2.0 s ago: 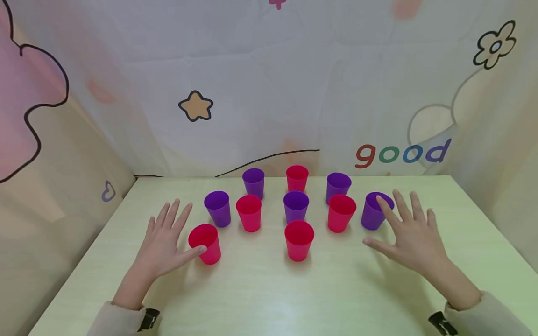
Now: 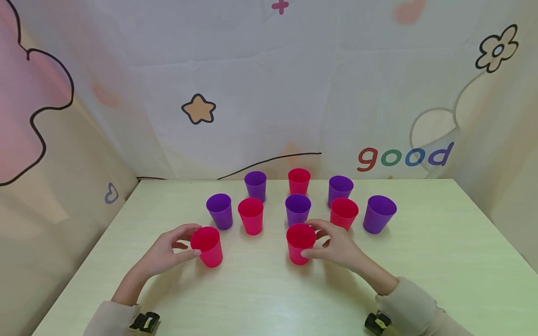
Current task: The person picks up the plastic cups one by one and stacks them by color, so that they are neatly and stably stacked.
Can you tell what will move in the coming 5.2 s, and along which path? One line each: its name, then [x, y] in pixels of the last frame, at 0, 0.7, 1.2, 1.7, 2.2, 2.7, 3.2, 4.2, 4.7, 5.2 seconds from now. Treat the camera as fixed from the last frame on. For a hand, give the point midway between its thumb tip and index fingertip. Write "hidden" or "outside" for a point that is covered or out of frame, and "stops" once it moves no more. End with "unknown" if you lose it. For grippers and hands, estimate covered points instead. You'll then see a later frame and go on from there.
red plastic cup: [300, 244] [295, 241] [283, 235] [267, 229] [249, 222] [231, 218] [219, 217] [208, 226] [206, 235] [206, 239]
right hand: [304, 233] [297, 229] [285, 223] [272, 218] [255, 212] [239, 207] [228, 207] [217, 214] [213, 223] [213, 227]

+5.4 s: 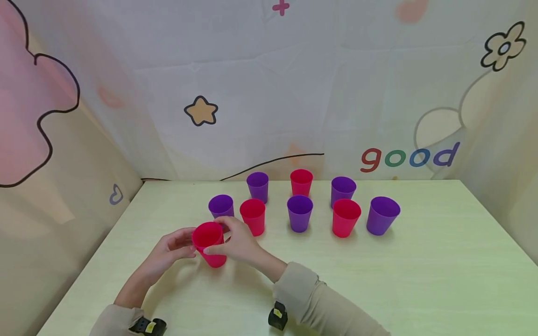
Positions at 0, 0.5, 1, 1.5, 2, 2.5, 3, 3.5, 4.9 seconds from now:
right hand: [216, 230] [218, 228] [226, 228] [239, 227] [256, 223] [263, 212] [262, 207] [260, 206] [257, 206]

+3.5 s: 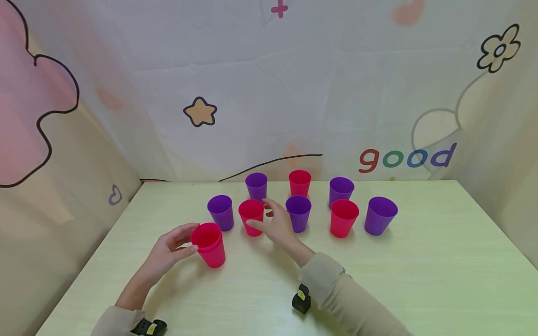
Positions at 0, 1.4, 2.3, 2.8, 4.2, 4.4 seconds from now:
red plastic cup: [251, 217] [251, 217] [251, 214] [245, 211] [213, 209] [210, 211]
right hand: [259, 206] [256, 206] [257, 201] [251, 198] [221, 196] [218, 197]

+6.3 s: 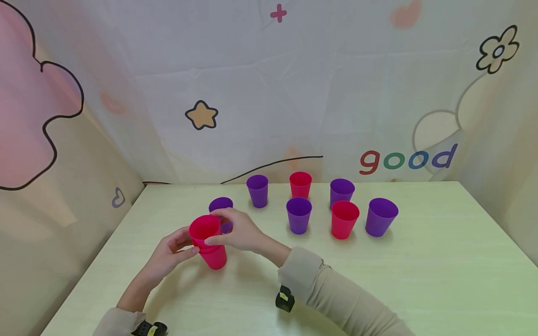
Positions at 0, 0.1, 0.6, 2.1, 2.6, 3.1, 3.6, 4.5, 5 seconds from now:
right hand: [215, 223] [216, 224] [216, 227] [245, 224] [265, 229] [286, 230] [307, 232] [347, 214] [345, 210]

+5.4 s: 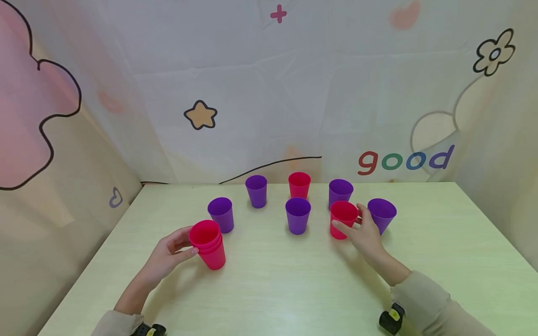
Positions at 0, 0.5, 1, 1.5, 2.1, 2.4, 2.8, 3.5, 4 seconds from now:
red plastic cup: [343, 220] [343, 220] [343, 219] [339, 216] [330, 217] [322, 217] [310, 215] [286, 208] [267, 206]

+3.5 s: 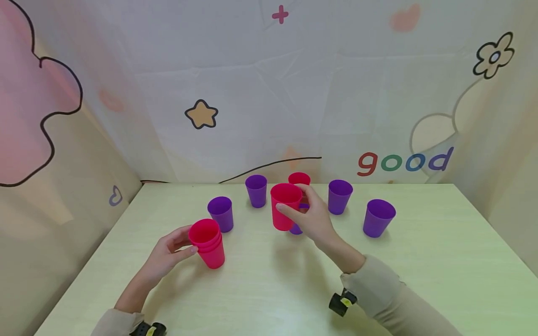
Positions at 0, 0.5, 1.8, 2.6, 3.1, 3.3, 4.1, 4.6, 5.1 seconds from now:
red plastic cup: [286, 207] [267, 206] [231, 206] [213, 206] [206, 215] [204, 216] [203, 228] [204, 233] [205, 235]
right hand: [287, 194] [269, 194] [236, 192] [217, 195] [211, 203] [210, 204] [209, 217] [210, 223] [212, 223]

